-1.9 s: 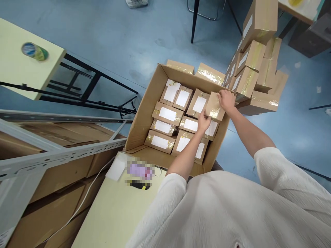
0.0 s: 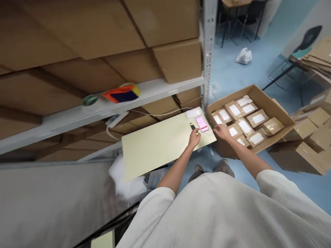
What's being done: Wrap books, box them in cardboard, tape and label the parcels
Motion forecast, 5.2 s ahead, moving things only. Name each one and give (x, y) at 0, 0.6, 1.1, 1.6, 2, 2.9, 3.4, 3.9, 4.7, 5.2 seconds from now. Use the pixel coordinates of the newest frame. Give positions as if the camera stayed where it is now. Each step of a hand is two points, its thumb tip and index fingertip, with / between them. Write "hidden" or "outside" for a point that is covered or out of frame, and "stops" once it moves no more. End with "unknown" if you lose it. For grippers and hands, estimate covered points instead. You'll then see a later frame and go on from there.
black and yellow utility knife: (193, 128) (193, 127) (187, 126) (149, 85) (146, 85) hidden hidden hidden hidden hidden
left hand: (199, 133)/(201, 129) (174, 144)/(174, 140) (171, 140)/(171, 137) (163, 139)/(163, 135) unknown
right hand: (215, 129)/(215, 128) (194, 132)/(196, 130) (190, 129)/(190, 127) (155, 90)/(154, 86) (151, 88)/(152, 85) (91, 222)/(93, 220) outside outside outside outside

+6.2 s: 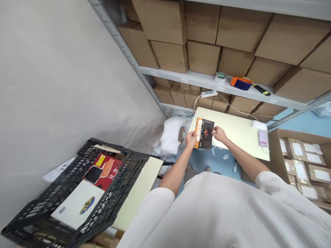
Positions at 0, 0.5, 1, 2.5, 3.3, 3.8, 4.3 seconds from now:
black and orange book: (204, 134) (209, 129) (207, 127) (208, 124) (201, 120) (205, 124) (205, 124)
left hand: (197, 134)/(198, 132) (204, 126)/(204, 126) (201, 125)/(201, 124) (208, 130)/(207, 127) (195, 121)/(196, 122) unknown
right hand: (212, 132)/(212, 130) (214, 132)/(216, 132) (215, 129)/(215, 129) (213, 125)/(213, 126) (208, 126)/(207, 127) (212, 130)/(214, 130) (211, 129)/(212, 129)

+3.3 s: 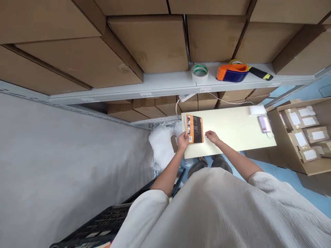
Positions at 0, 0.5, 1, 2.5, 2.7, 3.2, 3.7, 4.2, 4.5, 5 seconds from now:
right hand: (205, 134)/(204, 134) (210, 136)/(211, 132) (209, 135)/(210, 133) (205, 142)/(203, 140) (206, 145)/(203, 141) (210, 151)/(204, 144) (205, 142)/(202, 137) (208, 141)/(206, 137) (236, 116)/(234, 114) (265, 74)/(266, 70)

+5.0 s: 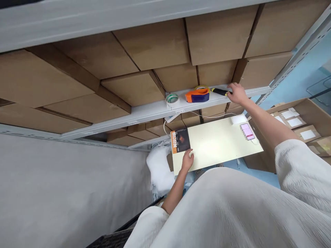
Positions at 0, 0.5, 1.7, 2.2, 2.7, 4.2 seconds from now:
black and yellow utility knife: (221, 92) (221, 91) (241, 138) (243, 140) stops
orange and blue tape dispenser: (198, 95) (198, 95) (198, 95) (198, 95) (198, 95) (231, 132)
left hand: (191, 154)/(193, 149) (204, 155)/(205, 151) (212, 157)/(213, 154) (206, 155)/(207, 152) (200, 159)/(202, 155) (208, 160)/(209, 157)
right hand: (225, 91)/(227, 88) (224, 95)/(224, 93) (243, 143)/(242, 141) (212, 105)/(210, 97) (201, 98)/(202, 94) (228, 138)/(229, 137)

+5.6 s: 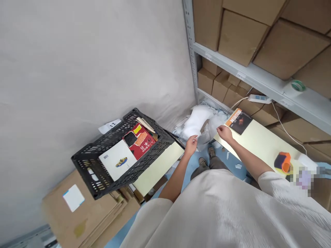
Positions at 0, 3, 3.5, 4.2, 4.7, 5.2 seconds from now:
white foam wrapping sheet: (197, 121) hidden hidden (193, 116) (187, 110) (186, 107)
left hand: (196, 139)/(198, 136) (194, 124)/(195, 121) (194, 124)/(195, 123) (194, 124)/(194, 122) (190, 112)/(190, 111) (192, 108)/(192, 108)

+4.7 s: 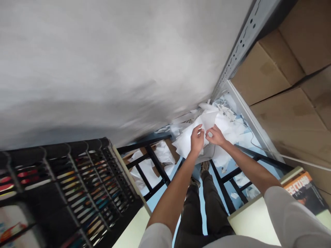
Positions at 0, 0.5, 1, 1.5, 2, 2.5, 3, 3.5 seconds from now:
white foam wrapping sheet: (199, 129) (200, 130) (200, 135) (201, 137) (207, 152) (256, 205) (285, 241) outside
left hand: (202, 130)/(202, 126) (211, 131)/(209, 128) (200, 131)/(205, 135) (199, 131)/(202, 129) (224, 164)/(223, 148) (252, 226)/(256, 209) outside/(274, 246) outside/(266, 246)
right hand: (207, 134)/(206, 134) (210, 131)/(209, 129) (208, 133)/(207, 130) (212, 131)/(208, 130) (227, 138)/(226, 140) (319, 241)/(301, 227) outside outside

